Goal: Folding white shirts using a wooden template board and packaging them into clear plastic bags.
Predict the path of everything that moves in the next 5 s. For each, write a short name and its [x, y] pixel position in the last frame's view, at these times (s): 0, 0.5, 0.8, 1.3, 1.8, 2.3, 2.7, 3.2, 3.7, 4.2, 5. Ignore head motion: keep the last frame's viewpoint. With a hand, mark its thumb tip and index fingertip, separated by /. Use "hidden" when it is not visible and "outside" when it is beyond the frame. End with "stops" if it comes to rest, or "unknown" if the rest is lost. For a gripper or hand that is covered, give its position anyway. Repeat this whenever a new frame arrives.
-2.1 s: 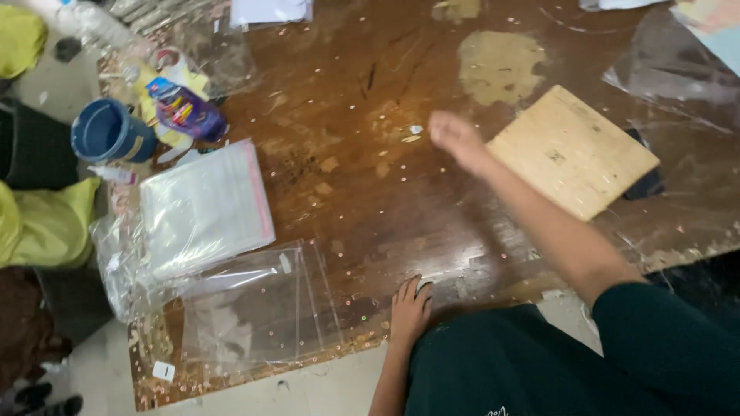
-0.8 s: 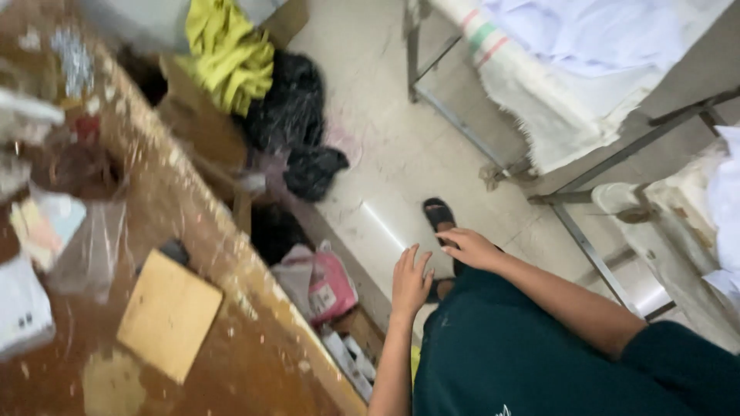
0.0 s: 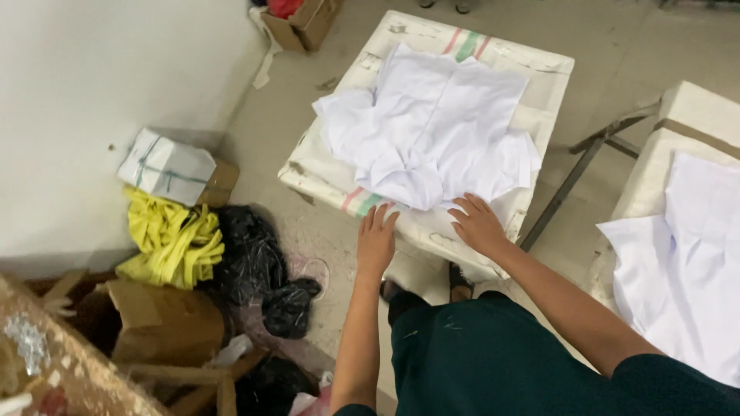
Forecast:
white collared shirt: [434, 129] [434, 129] [438, 128] [436, 121] [429, 123] [378, 173] [348, 281] outside outside outside outside
left hand: [390, 233]/[397, 214] [371, 170]/[387, 155] [361, 159]/[373, 152] [354, 147]/[363, 138] [348, 121]/[349, 123] [299, 238]/[301, 238] outside outside outside outside outside
right hand: [454, 225]/[450, 213] [459, 203]/[460, 176] [462, 196]/[460, 182] [471, 171]/[469, 161] [488, 159]/[485, 152] [456, 213]/[452, 209] [409, 294]/[404, 290] outside outside outside outside

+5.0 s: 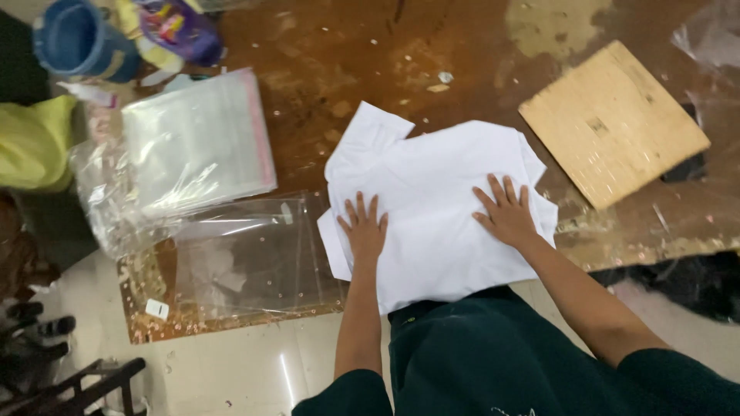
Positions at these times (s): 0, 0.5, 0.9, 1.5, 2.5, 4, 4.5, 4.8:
wooden template board: [613, 124] [613, 124] [613, 124] [613, 124] [613, 124] [429, 189] [391, 209] [391, 211]
left hand: [385, 216]/[375, 197] [385, 214]/[376, 196] [380, 213]/[371, 196] [369, 214]/[367, 200] [382, 233]/[370, 216] [326, 261]/[328, 251] [328, 250]/[320, 240] [327, 247]/[320, 241]
right hand: [474, 215]/[475, 190] [513, 151]/[536, 132] [511, 128]/[524, 101] [462, 216]/[464, 192] [618, 194]/[636, 195] [490, 209]/[484, 211] [432, 243]/[443, 234] [426, 250]/[438, 235]

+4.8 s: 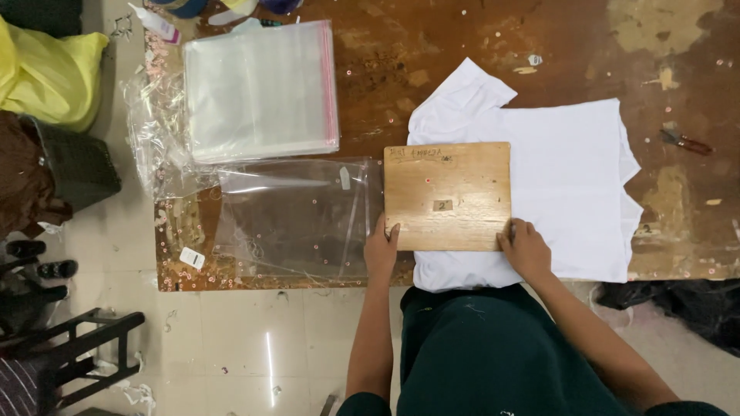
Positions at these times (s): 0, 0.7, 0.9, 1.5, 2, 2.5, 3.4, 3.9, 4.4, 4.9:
white collared shirt: [532, 191] [532, 191] [547, 205] [555, 209] [564, 181] [572, 153] [555, 146] [537, 187] [529, 194] [525, 190]
wooden template board: [447, 196] [434, 180] stops
left hand: [396, 221]/[384, 214] [407, 290]/[410, 297] [438, 296]/[417, 285] [449, 281]/[433, 272] [473, 241]/[475, 230] [463, 213]/[465, 201] [460, 97]/[451, 107] [452, 186]/[456, 175] [485, 211]/[480, 194] [590, 246]/[592, 219]
right hand: [500, 236]/[513, 224] [614, 279]/[626, 277] [629, 288]/[623, 307] [615, 260]/[609, 262] [528, 255]/[538, 236] [646, 209]/[661, 202] [597, 113]/[603, 107] [561, 169]/[561, 154] [520, 181]/[522, 157] [611, 153]/[622, 133]

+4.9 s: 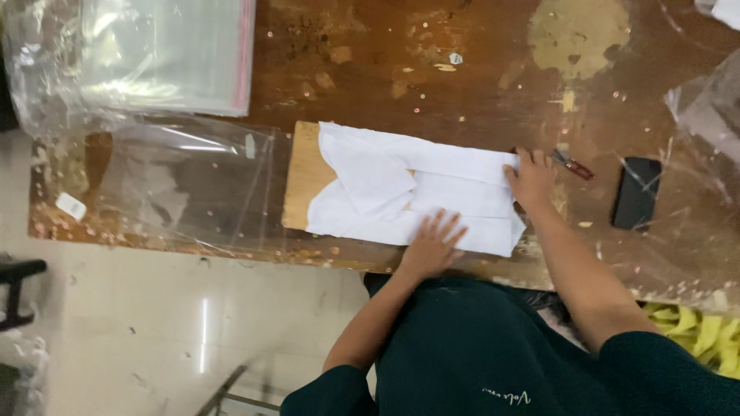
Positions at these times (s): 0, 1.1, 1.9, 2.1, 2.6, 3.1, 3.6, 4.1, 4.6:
white collared shirt: [416, 191] [368, 184] [357, 186] [351, 161] [406, 161] [407, 157] [404, 153] [417, 161] [419, 163]
wooden template board: [306, 176] [306, 176] [305, 162] [335, 135] [457, 205] [456, 205] [467, 189] [515, 241] [562, 185]
left hand: [464, 254]/[468, 229] [376, 239]/[379, 231] [301, 220]/[298, 226] [299, 215]/[289, 218] [373, 238]/[375, 223] [379, 214]/[368, 205] [395, 201]/[395, 185] [433, 205]/[437, 178] [433, 221]/[436, 192]
right hand: [506, 169]/[518, 152] [389, 110]/[389, 114] [364, 135]/[371, 126] [393, 114]/[392, 104] [474, 166]/[471, 153] [471, 159]/[475, 150] [435, 215]/[436, 220] [542, 290]/[542, 284] [581, 244]/[577, 235]

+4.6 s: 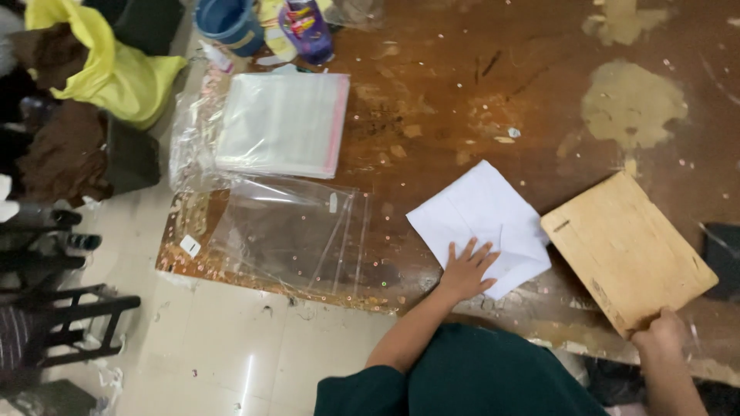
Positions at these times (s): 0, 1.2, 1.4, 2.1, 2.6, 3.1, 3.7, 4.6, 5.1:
white collared shirt: [480, 225] [481, 263] [481, 258] [481, 258] [489, 254] [567, 282] [529, 290] [478, 229] [480, 233]
wooden template board: [628, 252] [598, 175] stops
clear plastic bag: [289, 235] [289, 235] [289, 235] [295, 237] [351, 240] [424, 246] [453, 218] [478, 232] [480, 236]
left hand: [495, 279]/[497, 252] [463, 276]/[447, 246] [484, 284]/[486, 260] [328, 257]/[327, 258] [398, 246]/[396, 245] [482, 276]/[475, 252] [494, 268]/[510, 268] [518, 310]/[526, 283] [459, 273]/[444, 267]
right hand: [658, 314]/[652, 305] [492, 258]/[499, 242] [475, 254]/[481, 259] [480, 251]/[494, 250] [492, 248]/[500, 250] [563, 279]/[570, 281] [517, 294]/[516, 282] [484, 262]/[497, 232] [500, 270]/[524, 246]

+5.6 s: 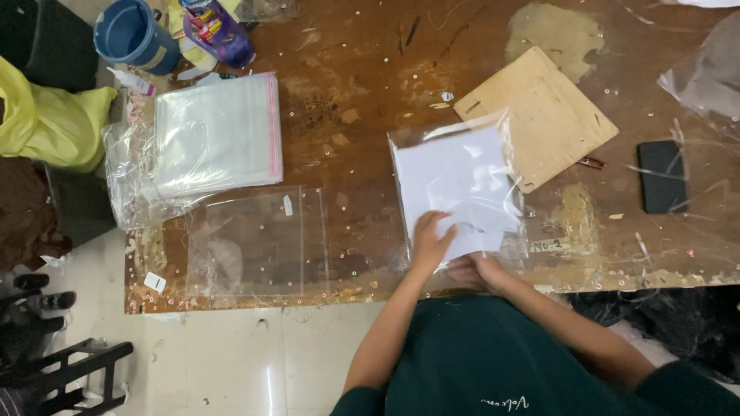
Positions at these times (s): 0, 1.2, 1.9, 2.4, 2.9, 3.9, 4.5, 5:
white collared shirt: [457, 191] [427, 164] [422, 168] [426, 165] [418, 181] [423, 190] [396, 196] hidden
clear plastic bag: [457, 191] [430, 175] [429, 182] [432, 178] [423, 184] [424, 191] [397, 196] hidden
left hand: [458, 229]/[449, 215] [402, 257]/[406, 244] [382, 236]/[391, 242] [379, 252]/[382, 230] [389, 243]/[389, 243] [419, 259]/[416, 234] [410, 254]/[404, 235] [400, 245]/[396, 232]
right hand: [466, 240]/[449, 248] [409, 255]/[401, 251] [559, 219]/[557, 231] [515, 205]/[517, 187] [491, 234]/[485, 228] [466, 252]/[466, 220] [413, 169]/[420, 170] outside

